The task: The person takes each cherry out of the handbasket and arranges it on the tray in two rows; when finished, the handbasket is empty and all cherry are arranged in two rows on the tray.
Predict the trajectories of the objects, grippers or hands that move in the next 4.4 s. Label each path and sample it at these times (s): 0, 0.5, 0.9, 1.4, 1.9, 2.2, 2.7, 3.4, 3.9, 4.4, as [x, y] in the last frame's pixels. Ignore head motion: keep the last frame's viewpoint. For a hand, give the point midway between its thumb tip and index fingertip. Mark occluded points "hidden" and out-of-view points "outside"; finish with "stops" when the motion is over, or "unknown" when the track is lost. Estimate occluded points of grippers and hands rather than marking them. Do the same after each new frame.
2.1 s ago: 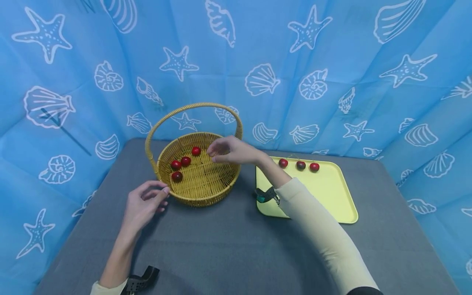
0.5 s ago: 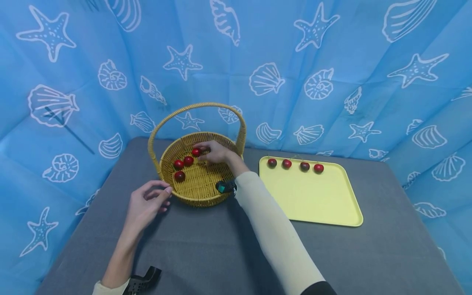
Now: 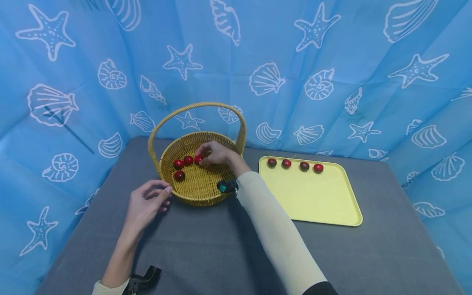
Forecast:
red cherry: [198, 160] [200, 156] [204, 151] [222, 157] [259, 168] [270, 174] [271, 178] stops
right hand: [203, 160] [202, 157] [207, 152] [225, 160] [263, 172] [273, 177] [274, 181] [275, 175] [250, 168] [217, 160]

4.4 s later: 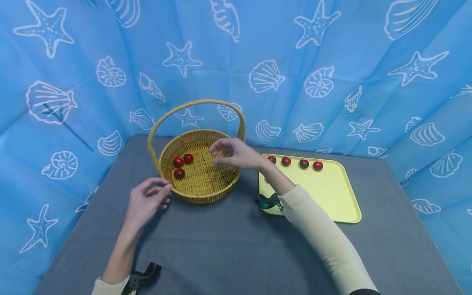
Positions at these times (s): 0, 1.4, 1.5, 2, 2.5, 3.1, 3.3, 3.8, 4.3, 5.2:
red cherry: [188, 159] [188, 159] [188, 159] [190, 161] [194, 153] [215, 154] [231, 157] [277, 152] [290, 170] [286, 177]
right hand: [216, 158] [194, 157] [194, 157] [194, 160] [197, 156] [216, 156] [232, 159] [279, 153] [291, 172] [288, 179]

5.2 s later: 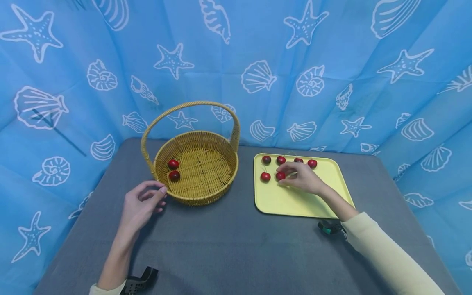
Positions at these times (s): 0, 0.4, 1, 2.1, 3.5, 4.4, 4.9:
dark red cherry: [174, 175] [174, 175] [174, 175] [174, 175] [174, 175] [190, 160] [220, 161]
right hand: [283, 179] [286, 173] [265, 164] [193, 155] [179, 176] [192, 162] [224, 164]

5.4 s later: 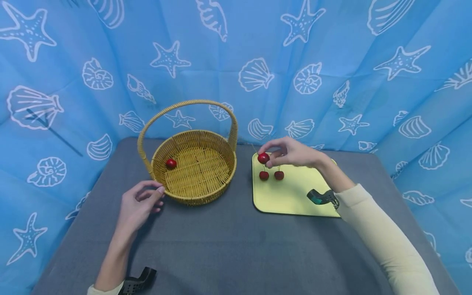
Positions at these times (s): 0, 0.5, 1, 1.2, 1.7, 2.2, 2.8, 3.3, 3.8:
dark red cherry: [263, 158] [293, 172] [294, 176] stops
right hand: [268, 161] [297, 173] [299, 180] [299, 178] [291, 164] [246, 159] [200, 158] [183, 155] [179, 159]

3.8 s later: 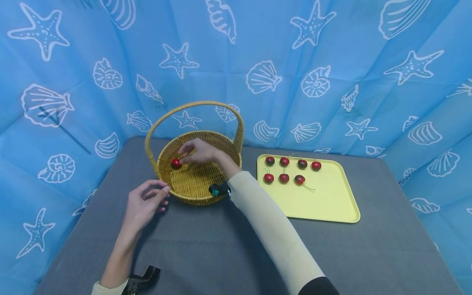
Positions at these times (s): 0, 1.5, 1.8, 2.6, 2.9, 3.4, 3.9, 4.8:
red cherry: [176, 164] [177, 156] [186, 145] [242, 148] [282, 155] [314, 176] [318, 182] hidden
right hand: [185, 159] [179, 158] [188, 149] [246, 152] [285, 158] [317, 180] [321, 185] [302, 179]

